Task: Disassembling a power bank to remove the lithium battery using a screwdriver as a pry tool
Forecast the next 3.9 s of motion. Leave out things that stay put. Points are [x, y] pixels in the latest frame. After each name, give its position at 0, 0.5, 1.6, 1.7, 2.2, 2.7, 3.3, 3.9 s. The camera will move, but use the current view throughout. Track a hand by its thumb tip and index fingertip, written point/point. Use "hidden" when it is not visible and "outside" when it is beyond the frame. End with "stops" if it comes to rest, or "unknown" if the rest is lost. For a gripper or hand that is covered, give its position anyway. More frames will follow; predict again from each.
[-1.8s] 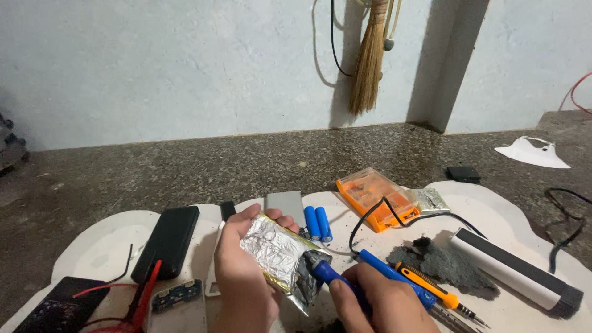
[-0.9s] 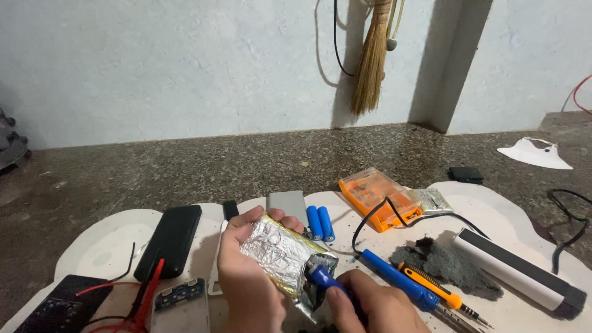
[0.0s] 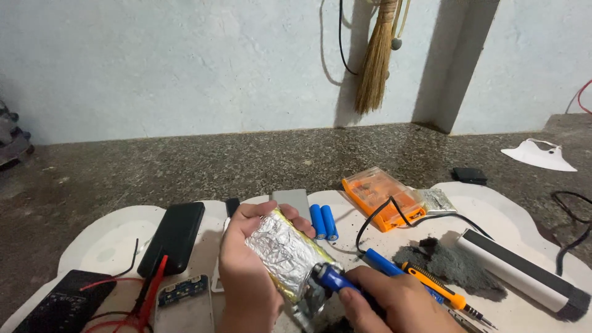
silver foil lithium pouch battery: [287, 257] [285, 257] [295, 265] [297, 266] [290, 265] [283, 264] [289, 270] [295, 266]
blue-handled screwdriver: [339, 281] [340, 282] [355, 289] [359, 288] [350, 283] [363, 284] [395, 289] [408, 283]
left hand: [261, 221]/[269, 212] [256, 223]/[269, 211] [271, 222]/[282, 216] [271, 222]/[282, 216] [259, 218]/[278, 209] [257, 215]/[274, 210] [272, 221]/[285, 218] [290, 231]/[288, 217]
right hand: [344, 293]/[354, 302] [346, 291]/[353, 300] [357, 301]/[355, 303] [362, 300]/[362, 308] [356, 296]/[358, 290] [365, 296]/[363, 285] [401, 298]/[395, 301] [415, 289]/[408, 290]

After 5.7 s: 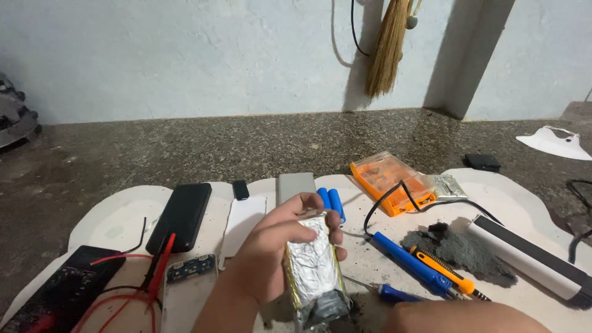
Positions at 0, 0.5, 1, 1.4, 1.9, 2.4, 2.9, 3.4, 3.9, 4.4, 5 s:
silver foil lithium pouch battery: [314, 271] [322, 281] [336, 271] [355, 269] [347, 264] [345, 271] [319, 263] [318, 287] [288, 252] [307, 282] [282, 259]
blue-handled screwdriver: [396, 295] [396, 295] [396, 295] [396, 295] [396, 295] [396, 295] [428, 300] [422, 290] [417, 281] stops
white and black cleaning brush: [535, 260] [535, 260] [535, 260] [535, 260] [535, 260] [535, 260] [535, 260] [535, 260] [535, 260] [535, 260] [401, 279]
left hand: [314, 235]/[321, 209] [329, 258]/[336, 224] [346, 244]/[343, 217] [353, 255]/[359, 241] [345, 271]/[346, 261] [342, 249]/[339, 262] [327, 238]/[322, 258] [339, 268]/[319, 278] [306, 225]/[307, 243] [331, 256]/[311, 270] [299, 225]/[292, 242]

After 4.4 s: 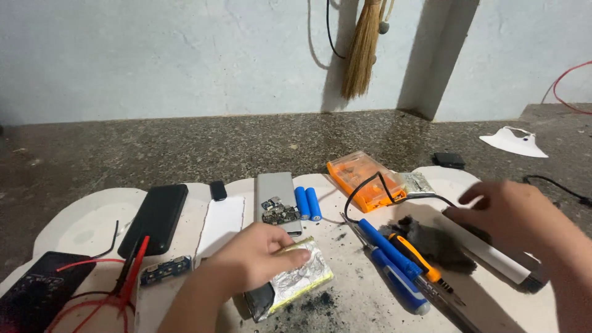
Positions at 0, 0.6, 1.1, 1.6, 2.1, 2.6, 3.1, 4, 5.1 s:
silver foil lithium pouch battery: [289, 278] [263, 257] [259, 254] [251, 245] [224, 235] [223, 235] [226, 233] [240, 238] [252, 245]
white and black cleaning brush: [490, 250] [376, 269] [344, 267] [346, 251] [326, 232] [309, 307] [347, 226] [400, 301] [358, 296]
left hand: [311, 252]/[293, 267] [280, 223]/[273, 240] [275, 220]/[272, 238] [261, 215]/[263, 233] [233, 198]/[249, 203] [228, 193]/[242, 198] [231, 193]/[239, 196] [249, 201]/[252, 203] [264, 208]/[258, 217]
right hand: [448, 221]/[463, 215] [398, 291]/[362, 242] [341, 281]/[339, 262] [334, 265]/[336, 244] [309, 257]/[318, 242] [285, 330]/[265, 281] [337, 257]/[337, 251] outside/[393, 305] [362, 306]/[361, 300]

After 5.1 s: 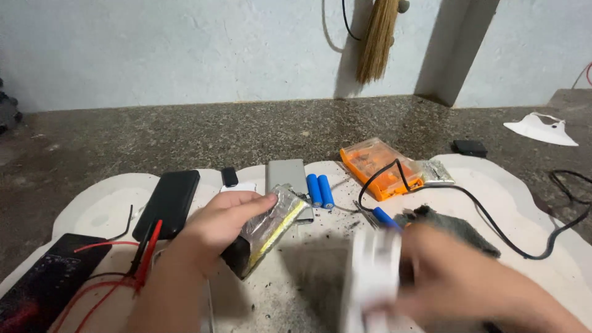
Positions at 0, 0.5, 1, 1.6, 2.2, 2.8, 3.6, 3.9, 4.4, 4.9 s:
silver foil lithium pouch battery: [264, 231] [255, 209] [234, 194] [263, 224] [319, 287] [337, 293] [343, 301] stops
white and black cleaning brush: [372, 287] [388, 232] [299, 302] [377, 225] [408, 252] [519, 269] [531, 274] stops
dark grey scouring cloth: [453, 230] [453, 230] [453, 230] [453, 230] [453, 230] [453, 230] [453, 230] [453, 230] [453, 230] [430, 221]
left hand: [276, 195]/[269, 203] [257, 175]/[262, 190] [225, 167]/[235, 176] [270, 190]/[275, 205] [337, 265]/[317, 269] [363, 278]/[325, 279] [335, 261]/[322, 272] [340, 267]/[327, 268] [341, 287]/[326, 269] [349, 295]/[311, 280]
right hand: [374, 296]/[374, 290] [383, 254]/[394, 234] [303, 312]/[299, 297] [372, 244]/[384, 234] [395, 246]/[402, 238] [498, 255]/[520, 253] [415, 241]/[437, 245] [353, 286]/[367, 274] [353, 305]/[367, 283] [404, 240]/[420, 237]

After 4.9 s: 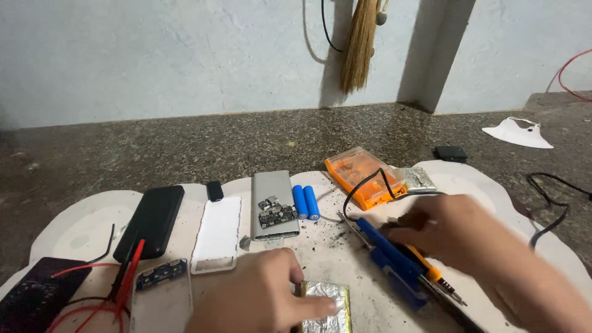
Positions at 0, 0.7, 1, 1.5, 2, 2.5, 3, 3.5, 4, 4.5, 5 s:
silver foil lithium pouch battery: [326, 314] [337, 313] [325, 306] [324, 313] [318, 302] [317, 316] [320, 310] [326, 294] [321, 315] [319, 315] [320, 302]
dark grey scouring cloth: [407, 229] [359, 240] [345, 302] [331, 282] [312, 298] [332, 297] [331, 281] [314, 296] [342, 297] [329, 286] [307, 301]
left hand: [334, 308]/[296, 293] outside/[329, 285] [317, 324]/[322, 280] outside/[317, 281] outside/[307, 287] outside/[314, 286] [316, 317]/[320, 283] [300, 313]/[309, 290] outside/[317, 283] outside/[313, 291] outside/[304, 301]
right hand: [388, 248]/[403, 244] [390, 262]/[379, 243] [350, 327]/[336, 313] [344, 318]/[335, 292] [322, 326]/[313, 307] [333, 332]/[333, 307] [335, 298]/[332, 291] [322, 314]/[324, 299] [337, 325]/[337, 314] [342, 324]/[328, 310] outside/[301, 311]

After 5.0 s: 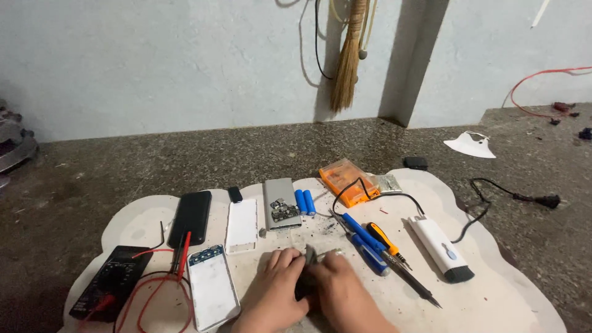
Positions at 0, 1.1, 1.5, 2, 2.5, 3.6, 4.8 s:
dark grey scouring cloth: [309, 266] [311, 272] [306, 272] [315, 274] [329, 269] [310, 257] [335, 268]
left hand: [308, 298]/[306, 268] [307, 297]/[310, 264] [300, 298]/[303, 274] [313, 298]/[307, 269] [320, 296]/[312, 262] [316, 298]/[306, 268] [326, 300]/[313, 261]
right hand: [318, 293]/[305, 273] [314, 302]/[310, 288] [311, 294]/[307, 289] [315, 299]/[324, 296] [323, 293]/[326, 280] [318, 277]/[312, 271] [335, 289]/[337, 288]

